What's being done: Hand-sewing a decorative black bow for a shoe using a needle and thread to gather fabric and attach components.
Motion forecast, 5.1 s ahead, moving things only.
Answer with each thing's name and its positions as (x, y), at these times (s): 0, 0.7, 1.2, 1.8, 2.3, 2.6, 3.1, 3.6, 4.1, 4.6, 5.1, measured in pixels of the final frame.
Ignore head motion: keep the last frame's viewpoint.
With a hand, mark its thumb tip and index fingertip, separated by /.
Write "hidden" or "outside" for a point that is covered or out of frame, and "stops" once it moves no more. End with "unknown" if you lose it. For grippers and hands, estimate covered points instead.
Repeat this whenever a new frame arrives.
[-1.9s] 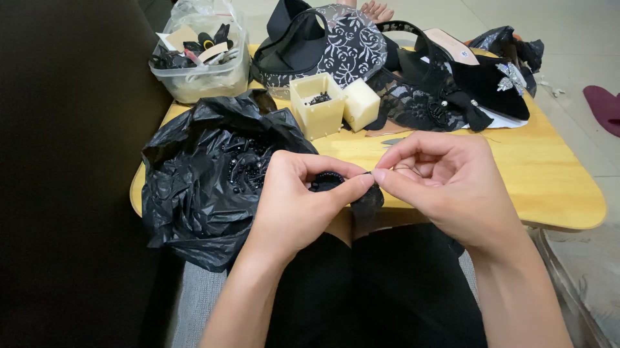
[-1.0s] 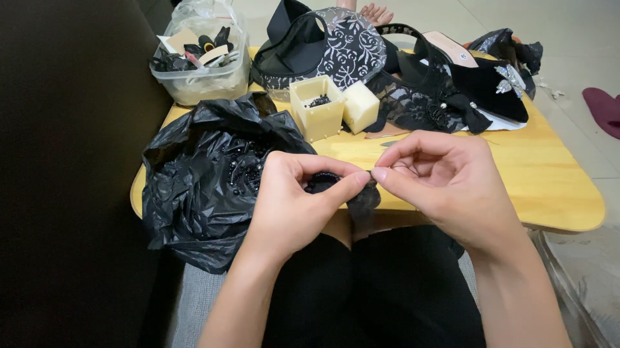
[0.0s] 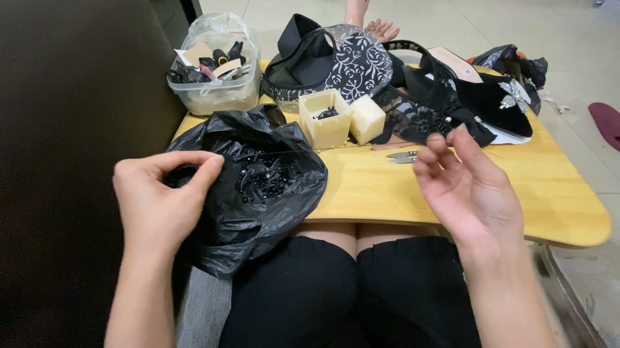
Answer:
black beaded fabric bow: (194, 177) (306, 187) (311, 185) (310, 183) (316, 177) (324, 178) (320, 200) (338, 212) (317, 211) (327, 226) (346, 162)
sewing needle with black thread: (378, 165) (343, 170) (344, 172) (345, 170) (343, 156) (349, 158) (411, 137) (463, 119) hidden hidden hidden
left hand: (216, 158)/(213, 158) (325, 169)/(326, 169) (335, 172)/(334, 169) (336, 169)/(336, 167) (337, 161)/(336, 156) (343, 163)/(343, 158) (352, 183)/(356, 187) (356, 201)/(355, 202) (334, 196)/(335, 199) (350, 216)/(350, 224) (319, 146)/(352, 148)
right hand: (461, 132)/(456, 136) (351, 175)/(347, 186) (350, 178)/(353, 195) (351, 174)/(349, 192) (348, 163)/(346, 180) (351, 163)/(351, 180) (348, 169)/(341, 175) (470, 117)/(454, 125) (450, 133)/(447, 142) (348, 227)/(353, 236) (362, 170)/(359, 167)

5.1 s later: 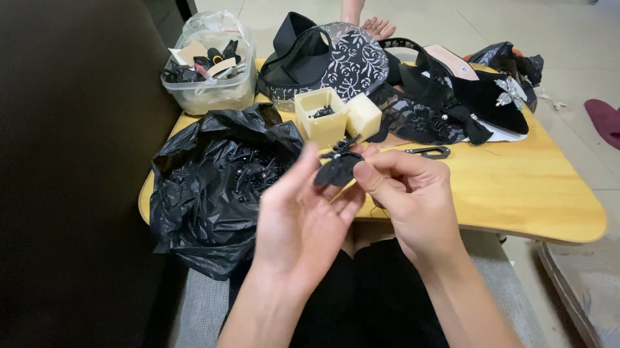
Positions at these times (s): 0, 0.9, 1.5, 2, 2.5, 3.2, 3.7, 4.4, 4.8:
black beaded fabric bow: (340, 161) (340, 157) (346, 161) (347, 160) (348, 159) (333, 155) (277, 165) (323, 179) (329, 179)
sewing needle with black thread: hidden (379, 160) (376, 171) (375, 172) (373, 172) (358, 169) (358, 176) (359, 186) (362, 184)
left hand: (312, 146)/(346, 147) (358, 178)/(359, 188) (365, 182)/(369, 188) (364, 181)/(367, 188) (367, 182)/(368, 192) (354, 171)/(354, 183) (289, 177)/(284, 199) (342, 195)/(334, 207) (349, 197)/(342, 208)
right hand: (357, 169)/(353, 167) (387, 154)/(384, 159) (380, 163)/(382, 165) (381, 163)/(382, 164) (376, 166)/(377, 167) (359, 180)/(359, 153) (521, 108)/(506, 119) (370, 177)/(365, 180) (375, 171)/(371, 176)

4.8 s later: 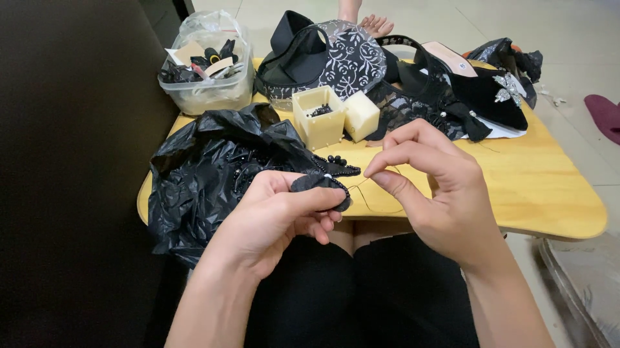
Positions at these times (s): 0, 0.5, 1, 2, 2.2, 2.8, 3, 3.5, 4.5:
black beaded fabric bow: (327, 178) (334, 182) (336, 179) (206, 129) (202, 132) (268, 169) (316, 161) (325, 186) (325, 186)
sewing needle with black thread: (360, 183) (364, 190) (361, 190) (414, 163) (424, 160) hidden hidden hidden (254, 193)
left hand: (347, 196)/(341, 207) (349, 202)/(349, 210) (354, 201)/(353, 208) (240, 129)/(245, 138) (234, 133)/(238, 136) (270, 163)/(248, 154) (319, 160)/(291, 150) (224, 169)/(230, 156) (233, 199)/(223, 179)
right hand: (373, 170)/(369, 175) (371, 177)/(368, 182) (367, 184)/(363, 184) (419, 167)/(424, 187) (430, 161)/(434, 178) (513, 126)/(502, 131) (525, 127)/(514, 139) (330, 142)/(325, 140) (262, 195)/(259, 189)

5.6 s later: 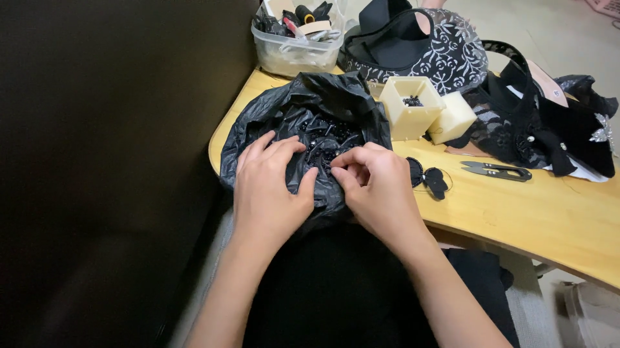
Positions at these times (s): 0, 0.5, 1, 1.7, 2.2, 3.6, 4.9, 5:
sewing needle with black thread: (326, 166) (329, 166) (325, 168) (327, 165) (330, 165) (327, 167) (328, 164) (336, 155)
right hand: (337, 171)/(333, 165) (338, 171)/(334, 166) (337, 172)/(326, 163) (339, 170)/(330, 159) (342, 167)/(331, 161) (339, 170)/(325, 160) (338, 162)/(327, 161) (346, 157)/(335, 154)

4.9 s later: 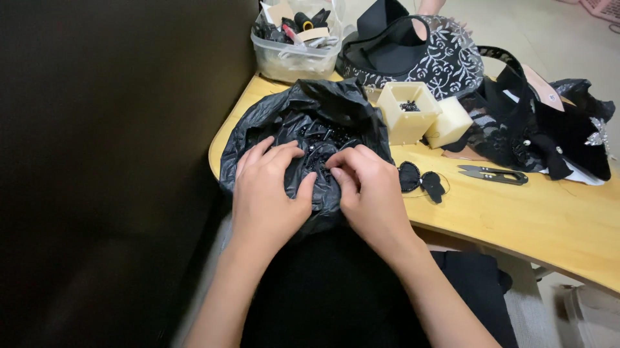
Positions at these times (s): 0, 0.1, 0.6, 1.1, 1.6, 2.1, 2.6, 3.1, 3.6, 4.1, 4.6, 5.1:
black beaded fabric bow: (420, 182) (420, 182) (407, 193) (392, 206) (373, 222) (375, 205) (369, 211) (427, 200) (427, 190) (441, 202) (452, 206) (459, 208)
sewing needle with black thread: (325, 168) (334, 160) (405, 139) (463, 166) (578, 147) hidden hidden hidden (480, 178) (477, 184) (485, 179) (490, 177)
left hand: (311, 174)/(303, 154) (315, 173)/(305, 154) (409, 123)/(414, 119) (467, 184)/(471, 190) (436, 167)/(439, 185) (453, 181)/(458, 199) (431, 165)/(435, 186) (440, 191)/(441, 182) (465, 193)/(473, 173) (484, 190)/(473, 202) (495, 189)/(493, 192) (495, 183)/(496, 188)
right hand: (335, 167)/(325, 166) (343, 162)/(333, 159) (411, 132)/(400, 129) (478, 151)/(473, 154) (594, 153)/(585, 160) (543, 143)/(523, 135) (452, 194)/(445, 209) (469, 195)/(450, 202) (488, 186)/(475, 184) (483, 186)/(480, 186) (490, 180)/(488, 181) (495, 180)/(493, 181)

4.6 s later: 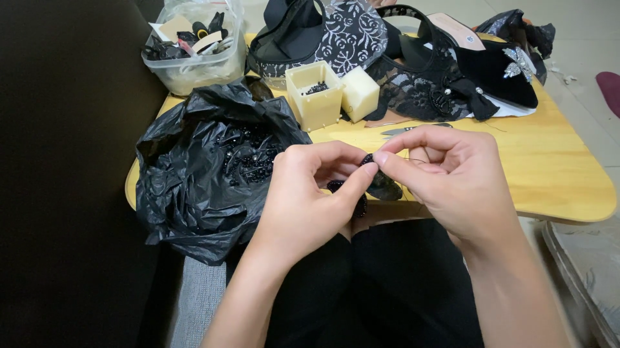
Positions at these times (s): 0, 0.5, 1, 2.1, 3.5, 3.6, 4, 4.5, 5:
black beaded fabric bow: (368, 186) (374, 186) (365, 178) (318, 162) (338, 165) (338, 165) (340, 163) (362, 189) (340, 190)
sewing needle with black thread: (373, 157) (374, 154) (376, 152) hidden (355, 150) (355, 150) (352, 146) (421, 118) (485, 91)
left hand: (374, 166)/(379, 168) (372, 161)/(380, 164) (362, 155)/(368, 158) (314, 142)/(316, 136) (340, 143)/(346, 153) (340, 144)/(346, 154) (340, 144)/(348, 146) (370, 175)/(368, 183) (349, 174)/(352, 183)
right hand: (377, 156)/(377, 157) (378, 155)/(378, 156) (385, 152)/(382, 154) (369, 153)/(349, 155) (365, 162)/(344, 180) (366, 163)/(344, 179) (357, 158)/(344, 173) (377, 149)/(376, 151) (494, 91)/(469, 118)

